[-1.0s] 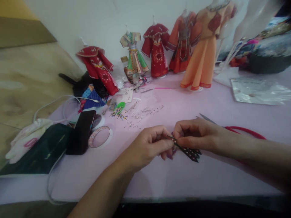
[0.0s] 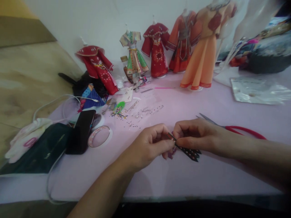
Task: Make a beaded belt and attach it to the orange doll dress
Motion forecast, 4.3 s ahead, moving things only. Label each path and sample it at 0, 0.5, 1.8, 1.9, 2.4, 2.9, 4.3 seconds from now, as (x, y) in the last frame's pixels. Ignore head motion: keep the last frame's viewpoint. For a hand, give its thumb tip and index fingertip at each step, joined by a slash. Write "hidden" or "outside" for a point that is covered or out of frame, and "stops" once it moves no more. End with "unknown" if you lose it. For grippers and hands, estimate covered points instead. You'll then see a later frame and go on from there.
dark studded strip: (175, 140) (174, 141) (176, 140) (175, 138) (174, 135) (171, 130) (180, 140)
left hand: (180, 144)/(174, 145) (180, 144)/(173, 146) (177, 135)/(170, 141) (173, 133)/(168, 139) (168, 130)/(165, 137) (165, 127)/(162, 132) (176, 134)/(172, 138)
right hand: (172, 143)/(179, 145) (172, 143)/(179, 146) (174, 142)/(174, 149) (173, 144)/(172, 150) (174, 145)/(177, 149) (174, 136)/(182, 143) (178, 140)/(169, 127)

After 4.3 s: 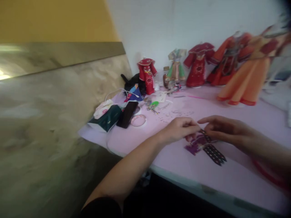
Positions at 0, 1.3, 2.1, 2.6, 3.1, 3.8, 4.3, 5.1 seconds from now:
dark studded strip: (206, 134) (209, 130) (208, 131) (207, 131) (206, 130) (204, 137) (203, 137) (203, 140)
white tape roll: (138, 121) (140, 123) (140, 123) (141, 122) (144, 119) (148, 118) stops
small white piece of tape: hidden hidden hidden hidden hidden (191, 132) (197, 135) (198, 137)
left hand: (203, 129)/(198, 132) (143, 120)/(143, 121) (144, 120)/(144, 121) (143, 117)/(144, 118) (149, 113)/(148, 115) (190, 130)/(188, 132) (195, 133)/(194, 135) (196, 135)/(195, 137)
right hand: (204, 132)/(197, 124) (206, 125)/(203, 120) (205, 125)/(200, 121) (205, 126)/(199, 122) (204, 126)/(199, 123) (203, 135)/(193, 129) (201, 134)/(194, 132) (201, 137)/(191, 131)

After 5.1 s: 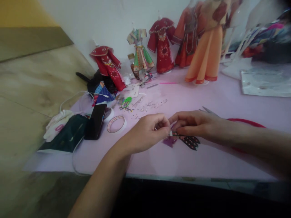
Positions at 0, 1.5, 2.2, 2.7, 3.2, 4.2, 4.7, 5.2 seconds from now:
dark studded strip: (176, 134) (175, 136) (175, 135) (175, 128) (176, 126) (175, 125) stops
small white piece of tape: (170, 133) (171, 134) (171, 129) (171, 125) (171, 124) (172, 121) (172, 119) (172, 118)
left hand: (169, 132)/(168, 134) (169, 133)/(169, 135) (170, 134)/(170, 135) (165, 115)/(164, 118) (175, 121)/(170, 128) (171, 114)/(172, 125) (172, 121)/(171, 127) (172, 120)/(169, 123)
right hand: (173, 133)/(164, 127) (171, 131)/(163, 128) (172, 134)/(165, 129) (173, 125)/(166, 116) (173, 124)/(167, 115) (174, 123)/(168, 114) (173, 126)/(166, 117) (174, 122)/(169, 113)

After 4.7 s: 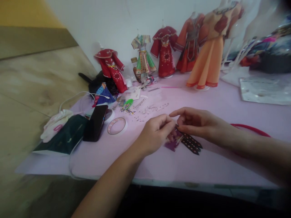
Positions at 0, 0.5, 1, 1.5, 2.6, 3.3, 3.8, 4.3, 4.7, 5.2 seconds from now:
dark studded strip: (178, 128) (179, 127) (179, 127) (180, 130) (181, 132) (181, 133) (180, 133) (176, 132) (167, 126) (169, 128)
small white piece of tape: (176, 122) (176, 121) (175, 121) hidden hidden hidden hidden (180, 122) (201, 97) hidden
left hand: (176, 124)/(174, 130) (176, 123)/(173, 126) (175, 124)/(173, 126) (179, 131)/(175, 131) (179, 130)/(177, 133) (178, 131)/(177, 133) (178, 133)/(177, 134) (175, 125)/(173, 129) (168, 119)/(165, 124) unknown
right hand: (177, 129)/(169, 119) (178, 125)/(172, 116) (180, 122)/(183, 122) (178, 127)/(180, 128) (182, 130)/(182, 130) (181, 131)/(182, 131) (182, 132)/(182, 131) (179, 124)/(183, 126) (206, 100)/(209, 99) unknown

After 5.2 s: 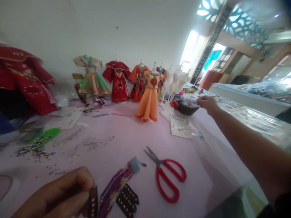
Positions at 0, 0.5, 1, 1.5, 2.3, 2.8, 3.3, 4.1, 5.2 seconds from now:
dark studded strip: (92, 204) (94, 206) (99, 202) (103, 206) (108, 210) (133, 164) (134, 169) (143, 155) (118, 187)
purple belt with dark studded tabs: (117, 187) (117, 187) (117, 187) (117, 187) (117, 187) (121, 188) (116, 193) (130, 180) (117, 196)

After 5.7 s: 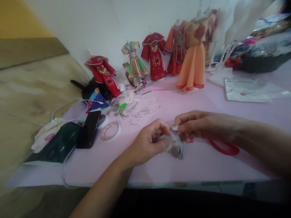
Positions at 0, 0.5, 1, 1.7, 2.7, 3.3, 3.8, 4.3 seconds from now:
dark studded strip: (175, 128) (178, 122) (175, 125) (169, 128) (168, 123) stops
purple belt with dark studded tabs: (174, 144) (174, 141) (172, 149) (165, 133) (163, 127) stops
left hand: (174, 142)/(168, 137) (175, 139)/(169, 128) (179, 148)/(179, 148) (167, 131)/(171, 136) (166, 126)/(171, 129) (166, 126)/(171, 131) stops
right hand: (177, 132)/(178, 133) (179, 126)/(181, 127) (176, 129)/(179, 133) (169, 133)/(179, 141) (168, 128)/(175, 136) (167, 130)/(173, 136) stops

